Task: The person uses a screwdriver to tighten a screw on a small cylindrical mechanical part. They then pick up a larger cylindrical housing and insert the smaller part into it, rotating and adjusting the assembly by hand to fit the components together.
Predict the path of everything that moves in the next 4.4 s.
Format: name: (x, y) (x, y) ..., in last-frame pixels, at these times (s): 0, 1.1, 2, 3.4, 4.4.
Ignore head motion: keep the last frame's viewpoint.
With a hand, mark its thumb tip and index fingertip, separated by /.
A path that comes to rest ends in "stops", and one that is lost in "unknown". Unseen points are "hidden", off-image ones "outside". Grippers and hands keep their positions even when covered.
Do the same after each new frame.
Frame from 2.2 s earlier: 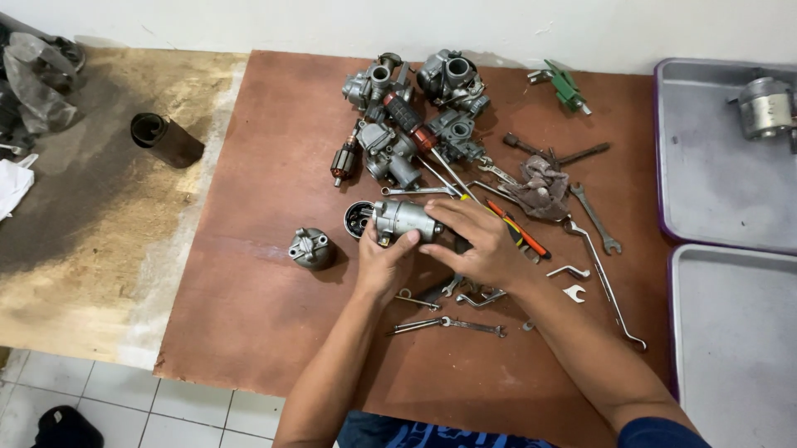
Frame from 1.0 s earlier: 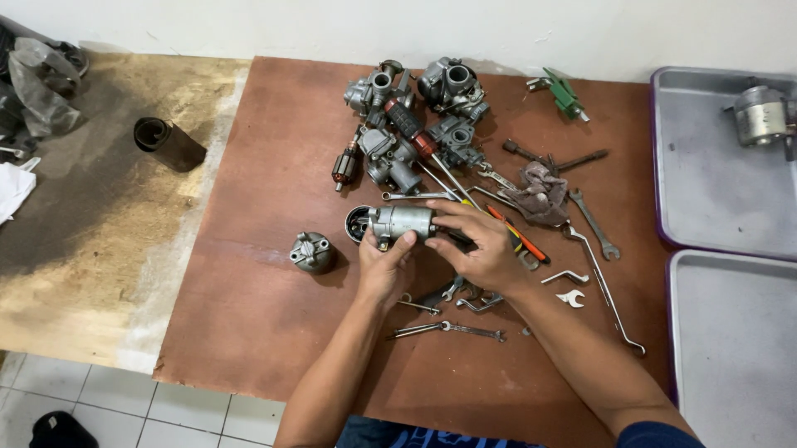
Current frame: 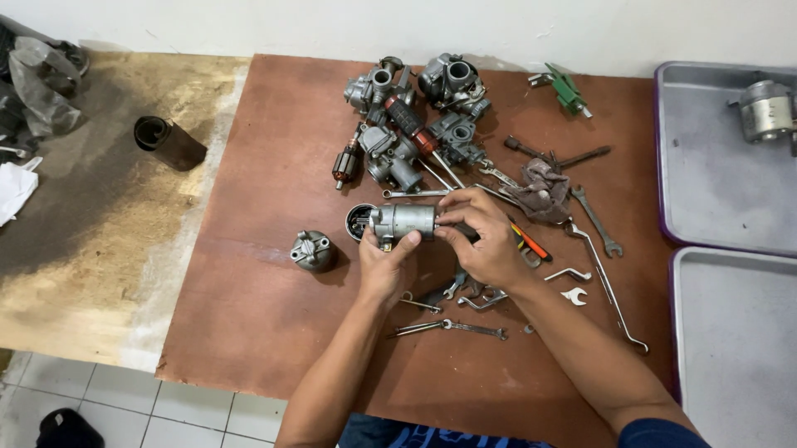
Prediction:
right hand: (435, 224)/(437, 220) (439, 233)/(444, 225) (441, 232)/(446, 231) (438, 240)/(438, 226) (442, 232)/(437, 227)

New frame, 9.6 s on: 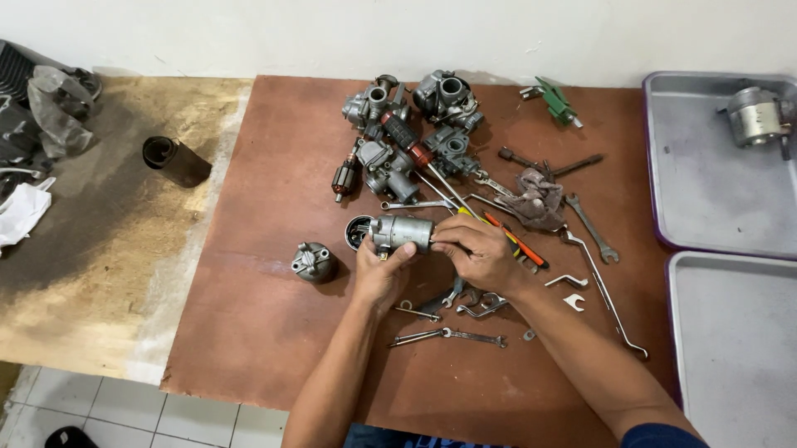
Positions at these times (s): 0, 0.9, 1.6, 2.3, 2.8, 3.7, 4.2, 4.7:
left hand: (415, 243)/(392, 231) (418, 241)/(392, 230) (417, 243)/(389, 231) (424, 246)/(392, 230) (368, 227)/(383, 219) (368, 219)/(385, 216) (375, 225)/(388, 222) (392, 230)/(392, 219)
right hand: (435, 240)/(433, 242) (432, 236)/(431, 234) (433, 237)/(431, 231) (425, 254)/(429, 223) (422, 259)/(424, 224) (420, 256)/(420, 230) stops

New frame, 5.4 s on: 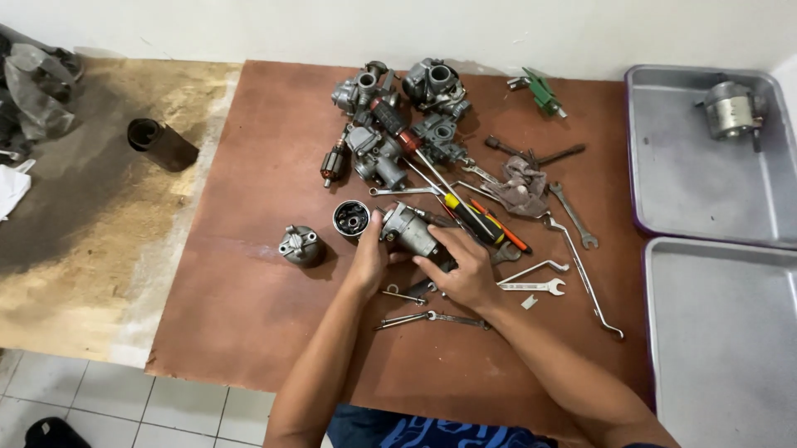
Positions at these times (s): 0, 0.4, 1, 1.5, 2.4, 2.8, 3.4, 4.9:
left hand: (376, 210)/(395, 202) (420, 246)/(403, 231) (431, 248)/(400, 227) (429, 245)/(403, 231) (428, 243)/(401, 231) (430, 243)/(402, 230) (431, 243)/(402, 234) (426, 247)/(400, 231)
right hand: (417, 256)/(428, 229) (422, 263)/(430, 236) (430, 265)/(434, 237) (442, 265)/(454, 256) (442, 264)/(445, 259) (440, 264)/(443, 259) (442, 264)/(444, 262) (437, 265)/(444, 266)

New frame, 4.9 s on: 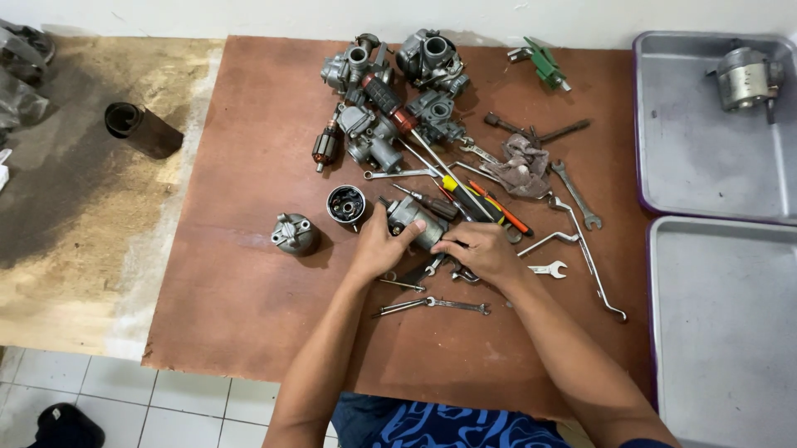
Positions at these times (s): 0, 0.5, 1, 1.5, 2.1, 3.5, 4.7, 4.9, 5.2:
left hand: (424, 227)/(396, 210) (424, 226)/(396, 211) (423, 224)/(396, 211) (422, 224)/(396, 211) (425, 229)/(396, 210) (434, 243)/(406, 195) stops
right hand: (435, 246)/(443, 246) (434, 248)/(444, 242) (440, 239)/(443, 242) (439, 243)/(443, 238) (437, 245)/(444, 239) (425, 243)/(436, 213) (441, 238)/(444, 232) stops

